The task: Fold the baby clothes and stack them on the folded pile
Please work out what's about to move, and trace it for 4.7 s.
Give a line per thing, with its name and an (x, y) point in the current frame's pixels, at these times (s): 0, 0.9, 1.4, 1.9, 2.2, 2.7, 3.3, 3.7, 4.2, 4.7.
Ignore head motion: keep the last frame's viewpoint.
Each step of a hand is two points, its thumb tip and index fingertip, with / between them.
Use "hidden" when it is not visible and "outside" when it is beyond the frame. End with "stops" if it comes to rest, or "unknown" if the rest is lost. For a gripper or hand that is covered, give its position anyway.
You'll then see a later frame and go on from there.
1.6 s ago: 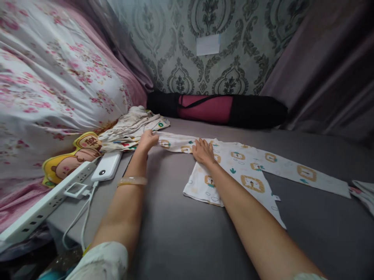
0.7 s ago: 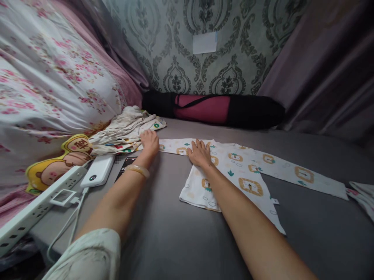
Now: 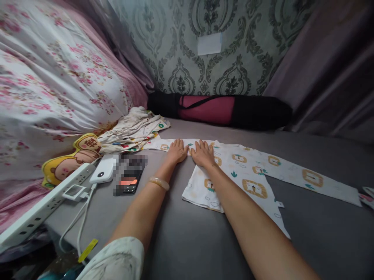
left hand: (188, 146)/(182, 140) (190, 150)/(187, 142) (217, 177)/(210, 164) (214, 178)/(208, 165) (210, 175)/(204, 164) (210, 175)/(204, 164) (200, 174)/(192, 174) (201, 175)/(193, 168) (199, 177)/(194, 177) (199, 164)/(194, 158)
right hand: (193, 148)/(196, 142) (196, 145)/(197, 139) (210, 152)/(213, 144) (210, 152)/(212, 145) (226, 162)/(232, 152) (233, 155)/(241, 147) (238, 191)/(236, 174) (242, 219)/(229, 199) (248, 247)/(225, 232) (251, 258)/(227, 235)

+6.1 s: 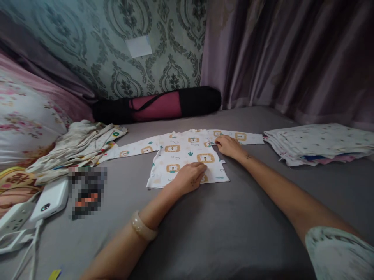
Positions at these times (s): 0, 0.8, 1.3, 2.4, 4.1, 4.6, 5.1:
left hand: (204, 173)/(209, 171) (237, 185)/(229, 167) (249, 202)/(242, 178) (184, 152)/(187, 150) (199, 156)/(202, 152) (212, 136)/(213, 135) (223, 138)/(213, 130)
right hand: (219, 143)/(216, 144) (214, 140)/(211, 141) (192, 145)/(191, 138) (197, 191)/(188, 175) (229, 109)/(231, 109) (240, 100)/(238, 103) unknown

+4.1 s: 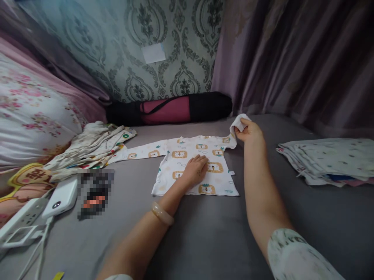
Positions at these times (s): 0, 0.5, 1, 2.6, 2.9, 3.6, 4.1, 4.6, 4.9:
left hand: (206, 165)/(209, 161) (220, 144)/(222, 143) (232, 148)/(222, 138) (181, 142)/(179, 136) unknown
right hand: (241, 118)/(243, 117) (253, 109)/(251, 112) unknown

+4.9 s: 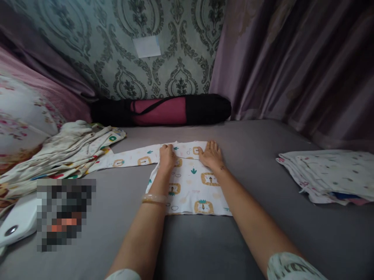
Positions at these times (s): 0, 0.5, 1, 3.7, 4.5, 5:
white lion-print baby shirt: (191, 177) (191, 176) (191, 175) (190, 171) (181, 175) (184, 175)
left hand: (171, 153)/(173, 147) (171, 154)/(173, 151) (175, 164)/(176, 159) (120, 148)/(118, 148) (132, 120)/(135, 121) (148, 123)/(150, 127)
right hand: (199, 147)/(209, 142) (200, 148)/(210, 142) (192, 147)/(197, 140) (150, 152)/(154, 147) (153, 162)/(158, 148) (176, 146)/(172, 144)

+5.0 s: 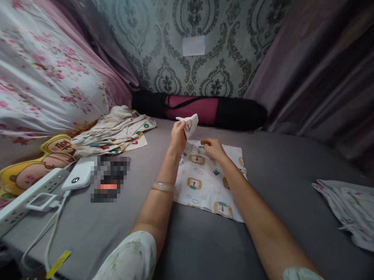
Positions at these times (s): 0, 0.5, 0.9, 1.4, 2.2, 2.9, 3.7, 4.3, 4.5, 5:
left hand: (185, 119)/(186, 123) (209, 141)/(211, 141) (186, 142)/(189, 137) unknown
right hand: (203, 145)/(199, 142) (233, 141)/(221, 145) (226, 149)/(227, 146) (235, 152)/(234, 150) (232, 150)/(232, 143) (214, 154)/(214, 146) (226, 153)/(232, 148) (230, 153)/(237, 149) (228, 152)/(234, 147) (214, 152)/(216, 145)

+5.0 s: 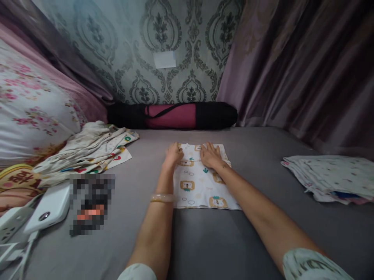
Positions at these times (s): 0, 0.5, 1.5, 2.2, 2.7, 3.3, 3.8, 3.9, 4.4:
left hand: (181, 149)/(181, 145) (174, 148)/(175, 143) (168, 154)/(169, 150) (174, 160)/(177, 158) (171, 162)/(173, 160) (173, 156)/(172, 157) unknown
right hand: (201, 151)/(201, 145) (188, 150)/(191, 145) (178, 150)/(176, 148) (177, 144)/(177, 144) (176, 142)/(175, 143) (175, 141)/(174, 140) (181, 140)/(178, 140) (184, 142)/(180, 142) (175, 151)/(173, 145)

